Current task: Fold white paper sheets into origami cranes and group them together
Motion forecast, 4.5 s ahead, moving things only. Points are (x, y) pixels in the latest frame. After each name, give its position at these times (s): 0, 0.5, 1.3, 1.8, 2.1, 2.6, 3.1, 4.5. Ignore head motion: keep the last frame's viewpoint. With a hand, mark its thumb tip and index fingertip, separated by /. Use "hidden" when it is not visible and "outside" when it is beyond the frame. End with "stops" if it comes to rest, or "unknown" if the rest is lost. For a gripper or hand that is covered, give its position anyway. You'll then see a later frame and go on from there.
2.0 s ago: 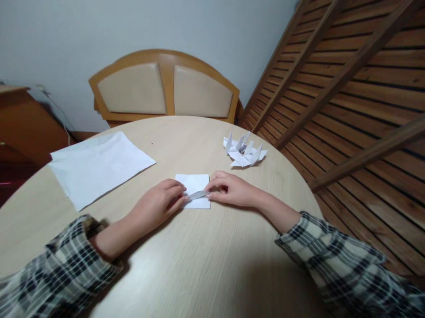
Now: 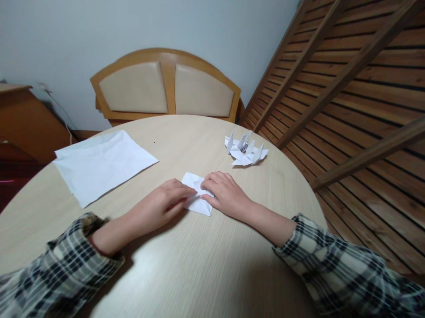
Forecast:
folded white origami paper: (198, 193) (194, 195) (191, 196) (188, 196) (187, 196) (190, 196) (190, 194) (191, 188)
left hand: (186, 198)/(199, 196) (177, 195)/(185, 195) (182, 194)/(181, 196) (183, 190)/(180, 189) (183, 187)/(176, 188) (191, 204)/(177, 191) (199, 217)/(180, 194) (183, 205)/(191, 195)
right hand: (200, 197)/(201, 191) (202, 194)/(201, 191) (200, 199)/(198, 194) (199, 210)/(193, 195) (196, 212)/(193, 195) (200, 202)/(192, 195) (201, 204)/(193, 194) (204, 201)/(199, 195)

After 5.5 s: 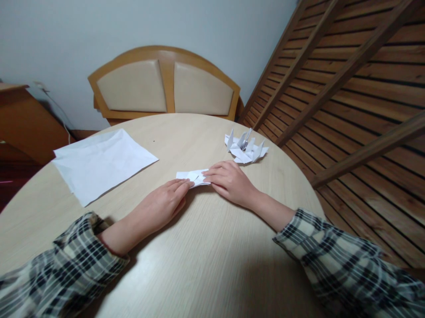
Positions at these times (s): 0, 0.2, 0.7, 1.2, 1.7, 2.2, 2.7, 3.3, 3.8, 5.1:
folded white origami paper: (195, 178) (195, 180) (192, 176) (192, 184) (192, 191) (195, 192) (194, 190) (195, 193) (195, 191) (197, 190)
left hand: (185, 193)/(194, 186) (183, 191)/(193, 189) (183, 178)/(179, 184) (188, 185)/(187, 187) (184, 202)/(173, 192) (184, 198)/(195, 190) (185, 200)/(196, 190) (184, 202)/(197, 189) (194, 200)/(195, 190) (190, 213)/(199, 189)
right hand: (209, 182)/(202, 183) (209, 181)/(203, 180) (224, 172)/(211, 156) (207, 192)/(197, 191) (208, 192)/(199, 193) (209, 191)/(197, 194) (205, 191)/(204, 192) (202, 189)/(209, 191) (200, 189)/(206, 185) (208, 183)/(206, 183)

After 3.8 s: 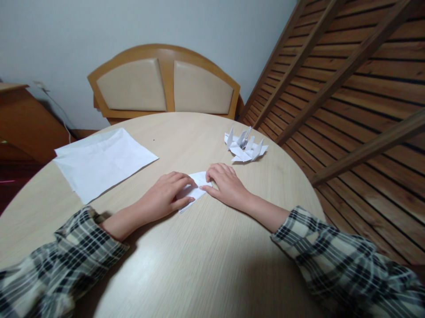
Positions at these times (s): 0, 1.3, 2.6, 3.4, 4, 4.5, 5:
folded white origami paper: (196, 188) (197, 187) (195, 185) (194, 184) (192, 189) (188, 191) (188, 191)
left hand: (195, 198)/(196, 187) (191, 210)/(200, 186) (178, 185)/(184, 181) (181, 186)/(183, 186) (181, 185)/(181, 185) (178, 181)/(176, 180) (182, 184)/(182, 187)
right hand: (201, 187)/(207, 183) (208, 181)/(207, 181) (205, 189)/(199, 188) (204, 191)/(197, 190) (203, 194)/(193, 195) (201, 200)/(193, 199) (201, 198)/(193, 199)

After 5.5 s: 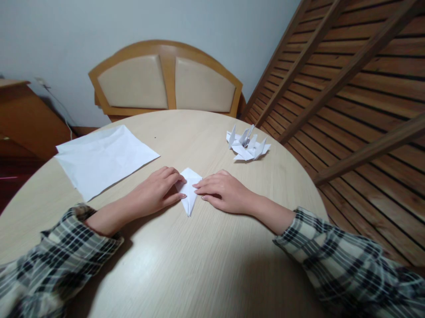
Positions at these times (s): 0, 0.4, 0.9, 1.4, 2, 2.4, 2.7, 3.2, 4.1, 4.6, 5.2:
left hand: (187, 196)/(183, 186) (191, 211)/(182, 187) (186, 192)/(184, 182) (186, 193)/(189, 180) (181, 184)/(178, 182) (176, 190)/(179, 182) (175, 194)/(181, 183) (174, 191)/(182, 184) (170, 190)/(185, 184) (175, 190)/(189, 178) (174, 188)/(190, 178)
right hand: (203, 197)/(195, 197) (203, 196)/(195, 197) (204, 190)/(192, 171) (204, 190)/(193, 168) (203, 190)/(202, 184) (203, 190)/(201, 183) (205, 190)/(201, 182) (204, 189)/(200, 183) (205, 187)/(200, 183) (210, 187)/(199, 185) (209, 181)/(197, 181)

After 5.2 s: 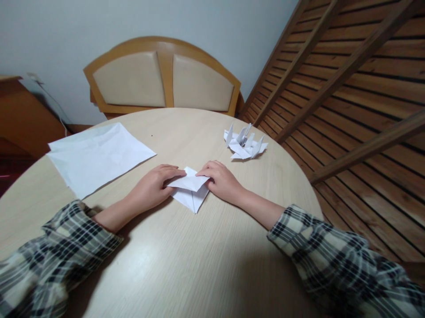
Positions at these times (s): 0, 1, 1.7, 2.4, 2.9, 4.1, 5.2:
folded white origami paper: (191, 187) (196, 175) (195, 179) (195, 179) (196, 178) (190, 176) (189, 181)
left hand: (171, 186)/(187, 176) (177, 169)/(185, 173) (185, 177)/(180, 184) (184, 169)/(175, 180) (188, 174)/(176, 181) stops
right hand: (206, 179)/(194, 179) (204, 169)/(205, 175) (201, 170)/(202, 176) (201, 171)/(203, 178) (203, 168)/(209, 177) (205, 174)/(196, 175) (199, 174)/(195, 174)

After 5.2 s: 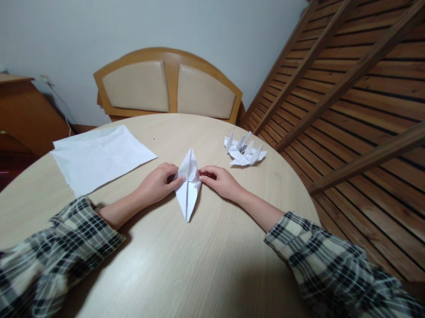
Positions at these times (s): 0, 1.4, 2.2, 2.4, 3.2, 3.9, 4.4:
folded white origami paper: (189, 184) (179, 194) (184, 191) (194, 186) (196, 188) stops
left hand: (186, 178)/(174, 185) (181, 167)/(182, 170) (186, 174)/(187, 167) (188, 180)/(190, 170) (185, 181)/(189, 177) (186, 180)/(186, 168) (189, 183)/(193, 181)
right hand: (198, 178)/(194, 177) (190, 188)/(194, 193) (194, 187)/(199, 190) (202, 182)/(206, 184) (206, 180)/(207, 182) (200, 178)/(208, 183) (201, 180)/(197, 174)

